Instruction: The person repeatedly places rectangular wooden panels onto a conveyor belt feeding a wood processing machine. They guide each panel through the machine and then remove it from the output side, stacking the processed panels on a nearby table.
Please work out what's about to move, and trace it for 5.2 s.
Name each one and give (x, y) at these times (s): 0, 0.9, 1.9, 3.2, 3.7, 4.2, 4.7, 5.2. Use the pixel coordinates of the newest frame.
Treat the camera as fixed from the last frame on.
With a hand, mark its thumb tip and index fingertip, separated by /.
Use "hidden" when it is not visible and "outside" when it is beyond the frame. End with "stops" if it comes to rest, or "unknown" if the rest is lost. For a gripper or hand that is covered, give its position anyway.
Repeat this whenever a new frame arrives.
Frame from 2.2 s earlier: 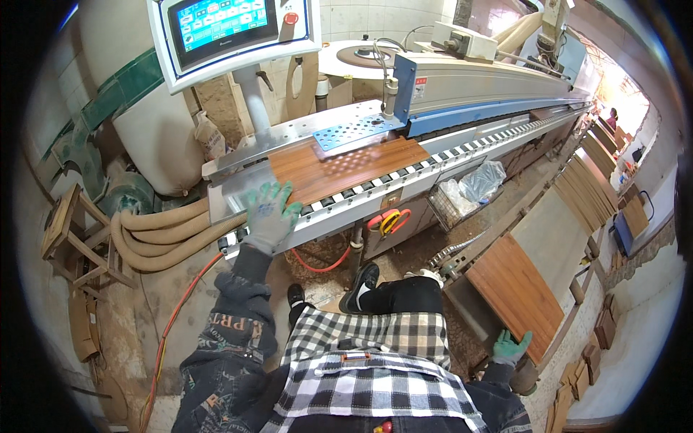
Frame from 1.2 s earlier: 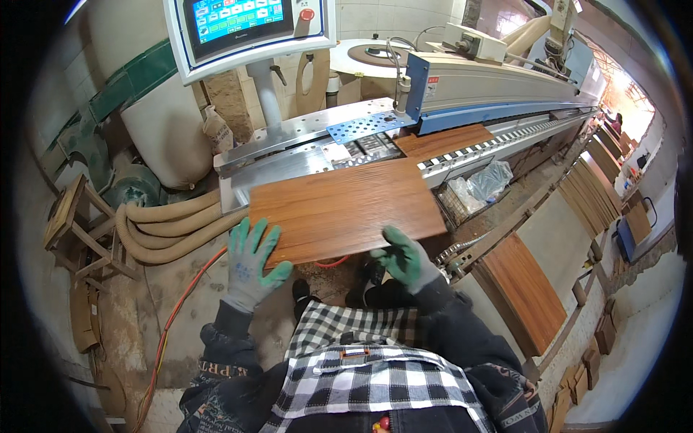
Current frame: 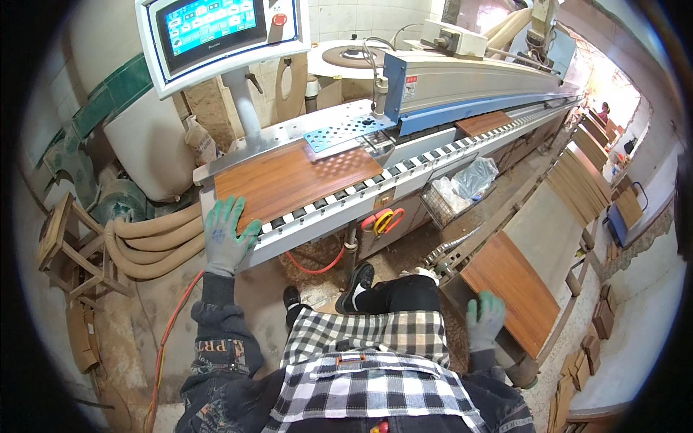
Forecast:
brown wooden panel: (295, 180) (296, 182) (307, 179) (495, 116) stops
brown wooden panel: (512, 289) (513, 288) (513, 289) (392, 223) (294, 204) (296, 182) stops
left hand: (255, 225)/(239, 200) (236, 236)/(227, 213) (244, 230)/(237, 207) (314, 278)/(298, 233) (255, 251)/(242, 226) (257, 224)/(245, 202) stops
right hand: (469, 306)/(484, 293) (507, 312)/(505, 307) (525, 323)/(514, 318) (444, 262)/(431, 260) (378, 223)/(361, 222) (484, 292)/(509, 275) (469, 306)/(476, 300) (513, 316)/(511, 311)

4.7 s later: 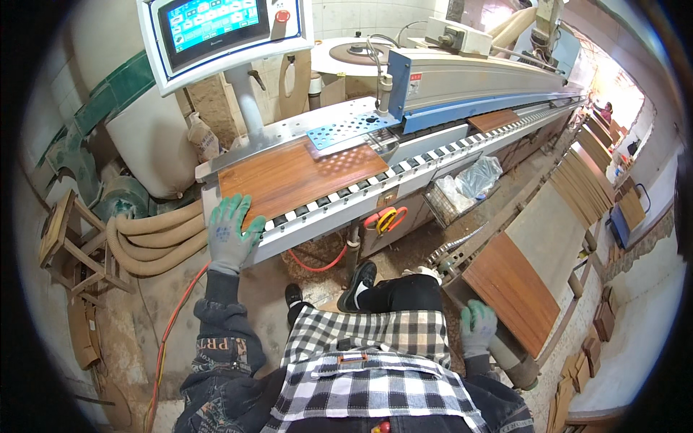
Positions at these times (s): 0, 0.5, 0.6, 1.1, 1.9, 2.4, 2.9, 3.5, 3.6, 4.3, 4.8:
brown wooden panel: (300, 176) (301, 179) (300, 178) (302, 178) (319, 175) (361, 158) (547, 107) stops
brown wooden panel: (513, 290) (514, 290) (513, 289) (513, 289) (514, 291) (516, 289) (428, 231) (300, 199) (301, 194) (305, 177) (306, 176)
brown wooden panel: hidden hidden hidden hidden hidden hidden (514, 305) (514, 305) (514, 305) (511, 291) (512, 292)
left hand: (260, 221)/(246, 199) (260, 222)/(247, 199) (254, 225)/(245, 201) (239, 233)/(233, 210) (256, 223)/(250, 202) (316, 197)/(305, 178) (314, 259)/(300, 218) (258, 249)/(244, 222) (259, 241)/(246, 214) (270, 220)/(253, 197) (269, 221)/(253, 198)
right hand: (471, 307)/(478, 301) (514, 317)/(512, 313) (514, 316)/(512, 313) (514, 315)/(511, 312) (526, 328)/(514, 322) (531, 327)/(527, 321) (474, 277)/(465, 272) (387, 224)/(376, 219) (421, 234)/(418, 225) (481, 303)/(500, 287) (513, 319)/(509, 315)

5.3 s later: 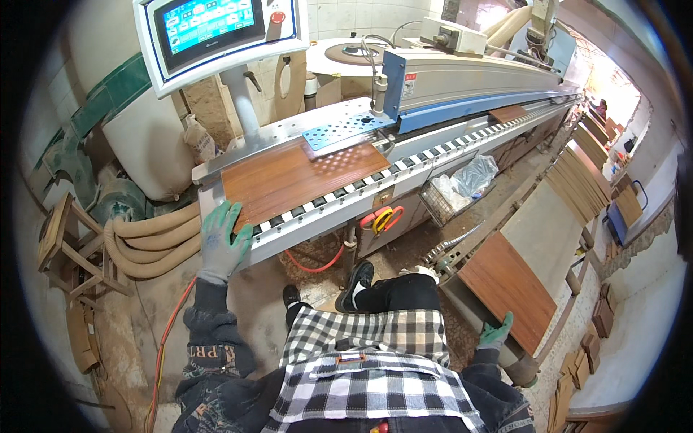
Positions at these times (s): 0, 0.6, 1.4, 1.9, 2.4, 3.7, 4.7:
brown wooden panel: (303, 176) (306, 178) (331, 169) (374, 154) (530, 112) stops
brown wooden panel: (509, 289) (509, 289) (510, 289) (513, 286) (411, 226) (294, 180) (297, 181)
left hand: (248, 230)/(237, 206) (242, 232)/(236, 208) (274, 216)/(267, 193) (323, 197)/(313, 172) (319, 278)/(304, 231) (258, 225)/(246, 201) (238, 234)/(231, 210)
right hand: (509, 315)/(506, 312) (509, 314)/(507, 313) (525, 332)/(514, 327) (526, 327)/(523, 322) (470, 271)/(459, 267) (481, 303)/(496, 290) (508, 315)/(505, 310)

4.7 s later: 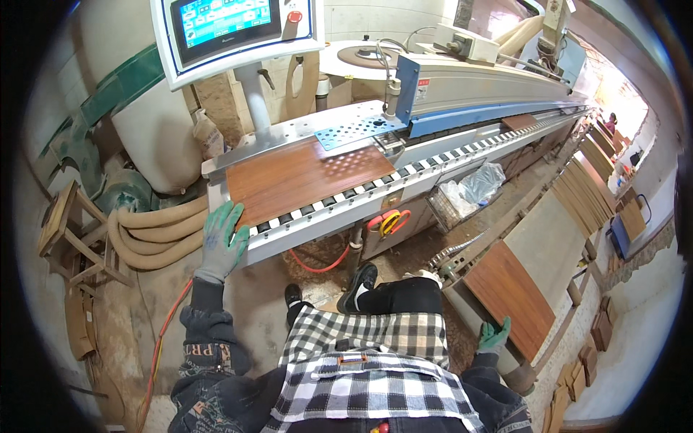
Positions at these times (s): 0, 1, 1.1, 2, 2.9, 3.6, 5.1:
brown wooden panel: (307, 180) (331, 175) (339, 174) (544, 117) stops
brown wooden panel: (511, 297) (511, 297) (511, 296) (487, 261) (307, 188) (313, 176) (315, 178)
left hand: (244, 230)/(239, 207) (257, 223)/(252, 199) (266, 219)/(260, 196) (316, 229)/(305, 192) (267, 229)/(253, 203) (268, 219)/(255, 194) (246, 228)/(242, 204)
right hand: (508, 322)/(506, 317) (515, 329)/(505, 325) (518, 329)/(508, 325) (508, 314)/(505, 307) (451, 255)/(454, 245) (479, 315)/(492, 304) (513, 329)/(506, 326)

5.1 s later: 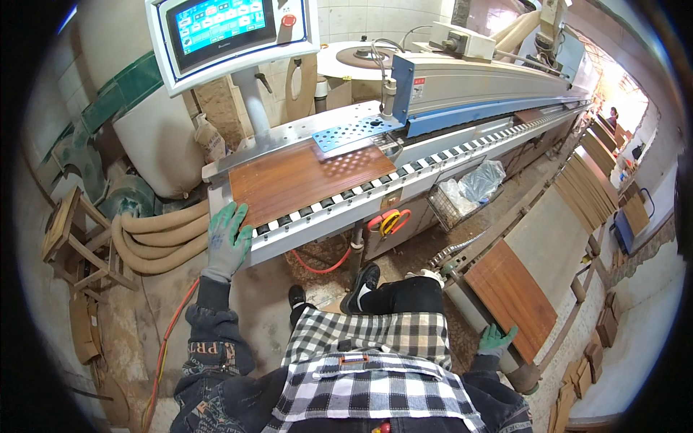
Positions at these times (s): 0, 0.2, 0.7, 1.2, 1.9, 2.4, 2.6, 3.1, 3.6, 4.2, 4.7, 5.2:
brown wooden panel: (310, 180) (313, 179) (347, 166) (519, 116) stops
brown wooden panel: (512, 298) (512, 297) (513, 297) (503, 273) (303, 209) (298, 181) (297, 181) (297, 182) (297, 181) (299, 182) (304, 181) (336, 172)
left hand: (247, 230)/(243, 206) (250, 228)/(246, 205) (295, 209)/(289, 187) (327, 206)/(318, 176) (270, 263)/(254, 233) (262, 222)/(251, 198) (262, 222)/(251, 198) (263, 223)/(251, 199) (262, 223)/(251, 198) (235, 234)/(230, 212) (239, 232)/(234, 210) (281, 215)/(275, 193)
right hand: (516, 328)/(509, 325) (521, 334)/(512, 331) (525, 335)/(519, 331) (522, 322)/(518, 319) (371, 227)/(355, 224) (484, 297)/(512, 281) (489, 309)/(512, 294) (472, 318)/(473, 318) (506, 318)/(503, 313) (505, 318)/(502, 313) (518, 335)/(514, 329) (522, 336)/(515, 332)

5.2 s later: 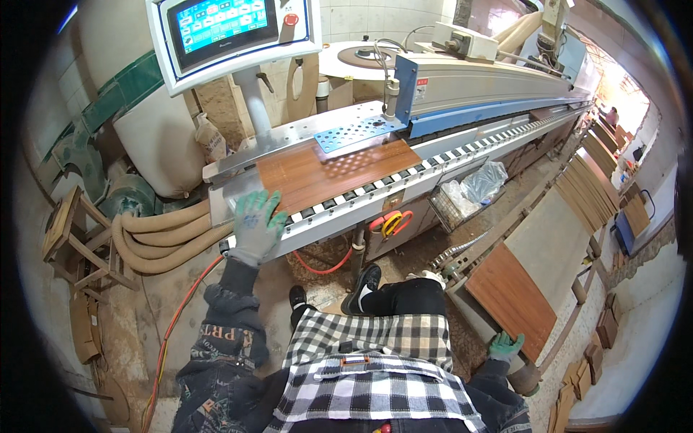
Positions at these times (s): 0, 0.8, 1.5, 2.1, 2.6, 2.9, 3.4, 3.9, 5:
brown wooden panel: (338, 173) (517, 120) stops
brown wooden panel: (512, 300) (431, 234) (301, 194) (305, 181) (306, 181) (306, 181) (306, 181) (307, 180) (362, 162)
left hand: (282, 216)/(275, 194) (332, 269)/(317, 221) (261, 242)/(247, 216) (265, 222)/(251, 199) unknown
right hand: (523, 336)/(516, 332) (478, 284)/(468, 277) (423, 243)/(417, 235) (480, 313)/(502, 295) (503, 325)/(495, 321) (506, 326)/(503, 322) (505, 327)/(503, 322) (509, 328)/(501, 324) (523, 335)/(517, 331)

